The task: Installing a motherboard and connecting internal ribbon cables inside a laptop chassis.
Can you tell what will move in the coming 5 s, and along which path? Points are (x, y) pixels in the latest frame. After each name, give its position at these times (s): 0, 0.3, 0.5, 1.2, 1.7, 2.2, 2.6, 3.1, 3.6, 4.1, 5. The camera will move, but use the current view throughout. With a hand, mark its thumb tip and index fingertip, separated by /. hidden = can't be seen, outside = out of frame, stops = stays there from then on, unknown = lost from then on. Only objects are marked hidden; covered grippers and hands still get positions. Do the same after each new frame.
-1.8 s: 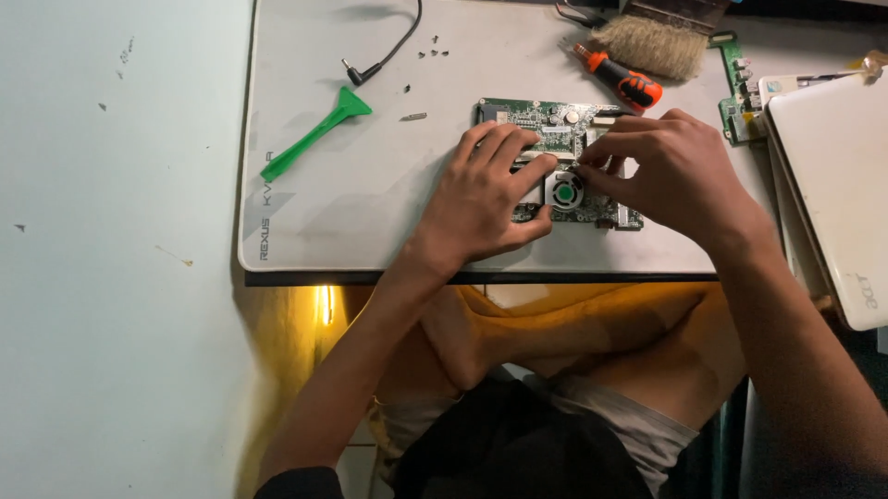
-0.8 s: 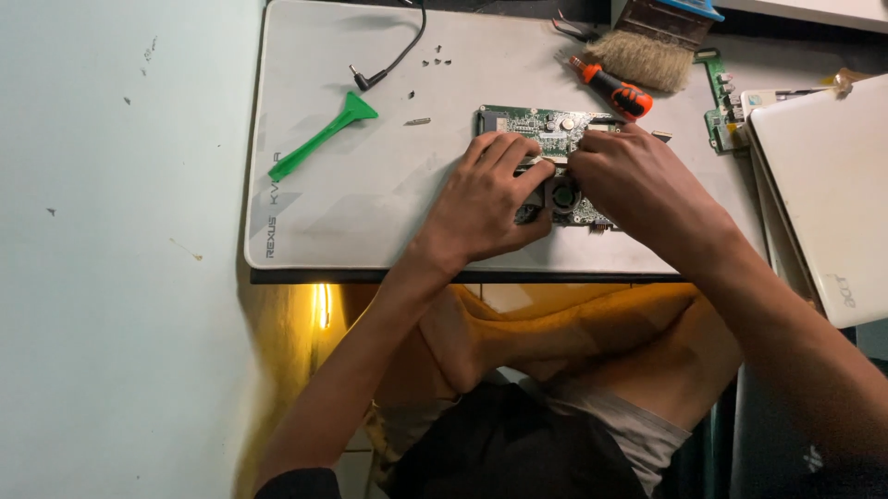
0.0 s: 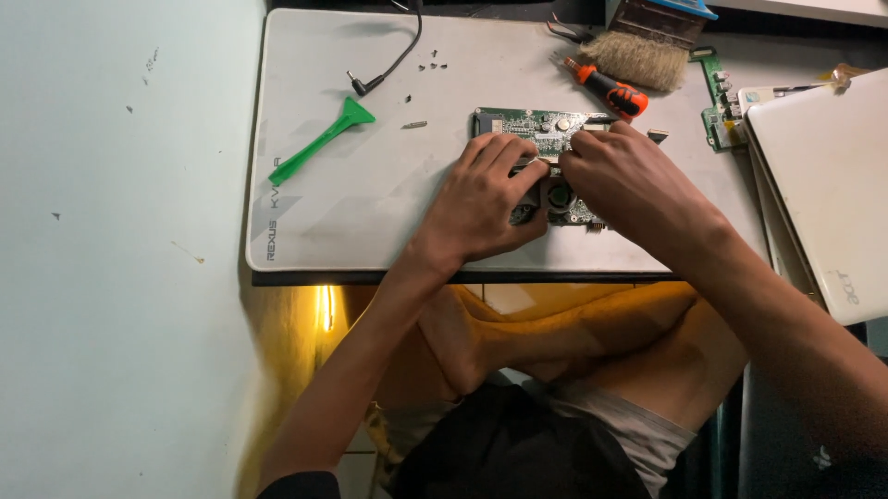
small silver cooling fan with green center: (558, 197) (557, 198) (558, 194) (557, 197) (557, 197) (559, 200) (565, 201) (581, 209) (577, 205) (566, 203) (565, 205)
left hand: (559, 206)/(536, 173) (559, 203)/(534, 174) (543, 207)/(541, 167) (543, 211)/(539, 171) (543, 208)/(540, 172) (543, 208)/(548, 169) (556, 219)/(545, 174) (544, 207)/(542, 177) stops
right hand: (593, 176)/(581, 175) (587, 176)/(577, 174) (587, 179)/(581, 176) (577, 173)/(585, 155) (591, 168)/(591, 156) (585, 183)/(581, 167) (582, 178)/(596, 174) (591, 174)/(610, 182) (578, 162)/(601, 171) (580, 158)/(605, 171) (592, 159)/(601, 173)

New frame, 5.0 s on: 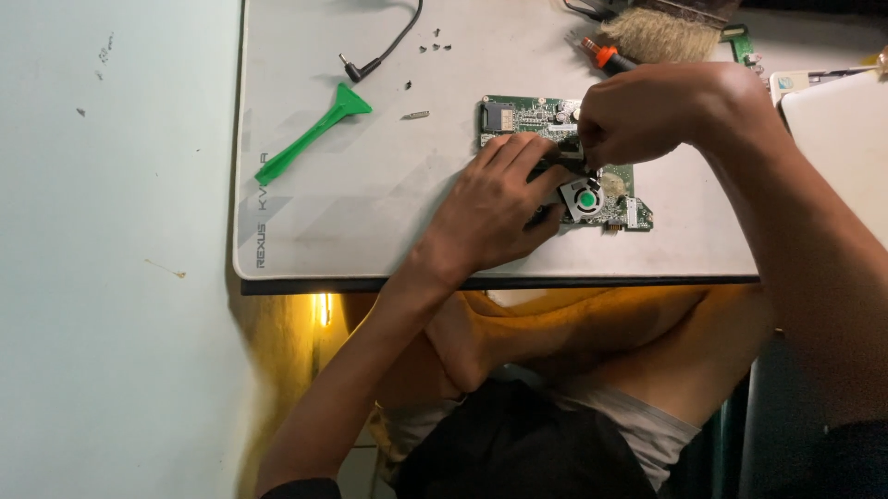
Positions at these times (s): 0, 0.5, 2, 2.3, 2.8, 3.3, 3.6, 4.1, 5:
green laptop motherboard: (561, 161) (563, 162) (568, 167) (568, 167) (568, 167) (568, 167) (568, 167) (560, 171) (740, 233)
small silver cooling fan with green center: (587, 200) (589, 201) (580, 197) (584, 201) (587, 204) (597, 208) (597, 208) (583, 208) (806, 277)
white Acer laptop chassis with screen: (846, 164) (846, 164) (846, 164) (846, 164) (846, 164) (846, 164) (846, 164) (865, 201) outside
left hand: (557, 203)/(562, 170) (558, 205)/(558, 168) (570, 208)/(567, 175) (573, 208)/(571, 171) (577, 222)/(581, 181) (581, 232)/(593, 174) (589, 246)/(598, 169) (560, 244)/(603, 95) (752, 296)/(844, 194)
right hand: (619, 149)/(628, 165) (606, 157)/(604, 154) (622, 162)/(630, 152) (594, 225)/(598, 178) (597, 219)/(597, 182) (721, 210)/(763, 164) (820, 258)/outside (826, 257)/outside outside

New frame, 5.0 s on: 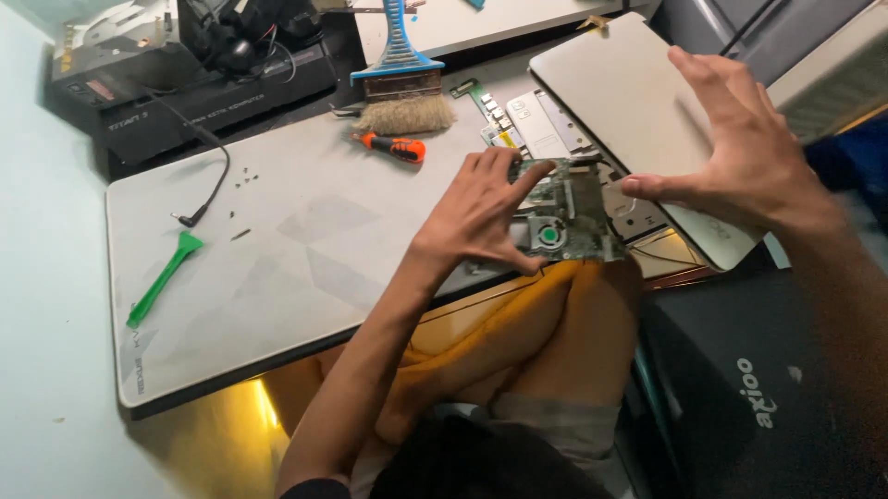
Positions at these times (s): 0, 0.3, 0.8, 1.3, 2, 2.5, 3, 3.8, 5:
green laptop motherboard: (552, 211) (581, 180) (621, 138) (621, 138) (621, 138) (621, 138) (621, 138) (609, 156) (585, 150)
small silver cooling fan with green center: (549, 234) (554, 223) (563, 204) (572, 182) (572, 182) hidden hidden (599, 185) (563, 182)
white Acer laptop chassis with screen: (652, 139) (644, 145) (483, 186) (349, 260) (347, 245) (334, 211) (332, 204) (336, 193) (336, 193)
left hand: (542, 263)/(549, 160) (603, 216)/(615, 143) (359, 263)/(319, 172) (293, 336)/(219, 273) (308, 337)/(202, 275) (302, 329)/(275, 305) (305, 321)/(277, 295) (370, 298)/(374, 231) (377, 310)/(374, 253)
right hand: (626, 188)/(675, 50) (619, 209)/(673, 49) (478, 275)/(460, 115) (367, 332)/(287, 242) (381, 301)/(297, 238) unknown

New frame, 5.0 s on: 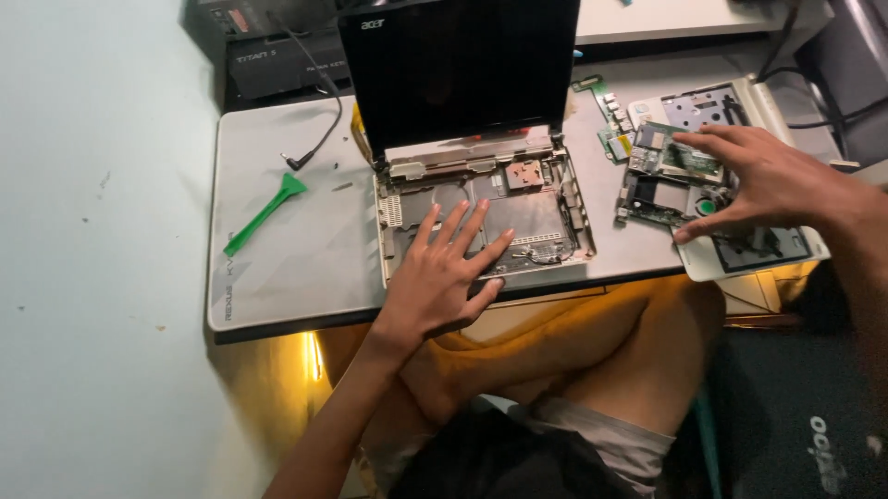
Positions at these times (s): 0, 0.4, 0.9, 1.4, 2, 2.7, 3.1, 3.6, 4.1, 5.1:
green laptop motherboard: (697, 183) (696, 185) (585, 200) (454, 216) (446, 218) (437, 217) (436, 218) (440, 220) (419, 165) (393, 139)
small silver cooling fan with green center: (705, 207) (703, 209) (608, 229) (465, 239) (459, 240) (448, 241) (452, 242) (466, 246) (449, 182) (423, 159)
left hand: (496, 283)/(510, 227) (467, 259)/(474, 218) (417, 218)/(424, 176) (362, 212)/(377, 164) (349, 213)/(376, 165) (322, 204)/(359, 163) (361, 191)/(369, 169) (409, 211)/(401, 181) (394, 195)/(373, 191) (356, 190)/(327, 185)
right hand: (688, 237)/(682, 135) (677, 240)/(673, 141) (607, 275)/(556, 153) (468, 278)/(434, 180) (463, 280)/(434, 181) (453, 277)/(425, 185) (456, 278)/(426, 187) (481, 286)/(417, 197) (507, 213)/(527, 183) (500, 196)/(494, 181)

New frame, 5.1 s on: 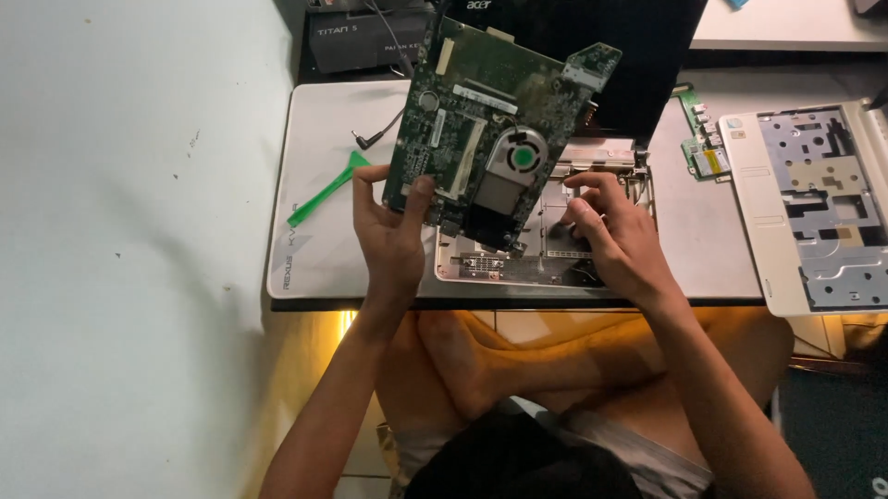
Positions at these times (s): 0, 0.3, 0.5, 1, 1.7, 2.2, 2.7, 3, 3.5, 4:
green laptop motherboard: (493, 132) (488, 146) (500, 157) (533, 145) (517, 155) (563, 195) (555, 181) (564, 181) (563, 174) (517, 186)
small silver cooling fan with green center: (522, 157) (523, 145) (538, 160) (570, 168) (547, 168) hidden hidden hidden hidden hidden
left hand: (432, 179)/(401, 170) (459, 186)/(423, 178) (487, 198)/(436, 179) (524, 240)/(455, 180) (505, 216)/(451, 175) (503, 215)/(501, 217) (508, 213)/(499, 217) (489, 204)/(501, 193) (527, 171)/(507, 143) (472, 171)/(465, 123)
right hand: (574, 202)/(566, 185) (564, 209)/(556, 187) (560, 218)/(550, 199) (555, 220)/(557, 219) (531, 271)/(558, 182) (616, 276)/(554, 184) (632, 192)/(578, 182) (619, 199)/(586, 175) (616, 196)/(580, 178) (674, 159)/(604, 125)

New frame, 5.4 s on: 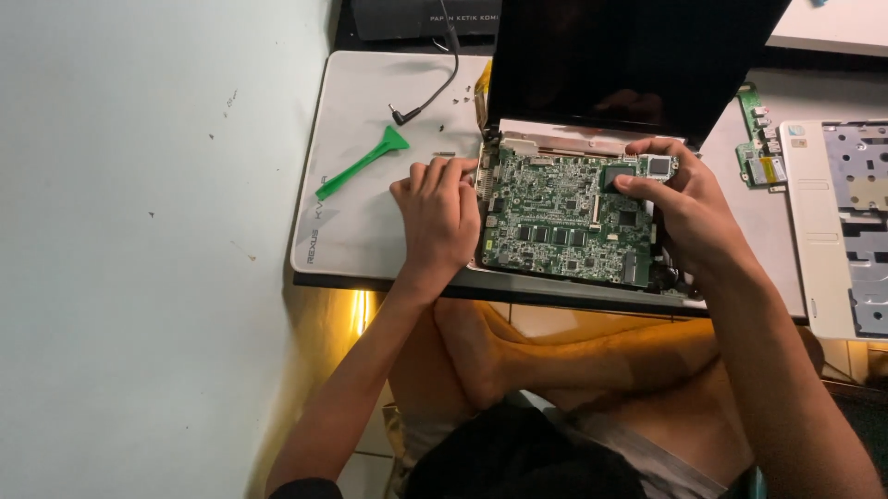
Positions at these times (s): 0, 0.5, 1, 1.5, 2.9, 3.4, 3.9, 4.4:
green laptop motherboard: (570, 218) (562, 215) (559, 217) (559, 213) (557, 216) (556, 214) (552, 216) (550, 218)
left hand: (467, 187)/(478, 165) (474, 181)/(478, 173) (493, 179)/(480, 175) (513, 189)/(481, 164) (496, 184)/(480, 161) (479, 179)/(475, 185) (476, 178)/(471, 156) (474, 180)/(474, 144)
right hand: (627, 182)/(632, 147) (613, 173)/(616, 142) (596, 178)/(606, 147) (585, 187)/(596, 130) (587, 268)/(595, 178) (582, 293)/(582, 176) (580, 293)/(571, 185) (578, 297)/(574, 191)

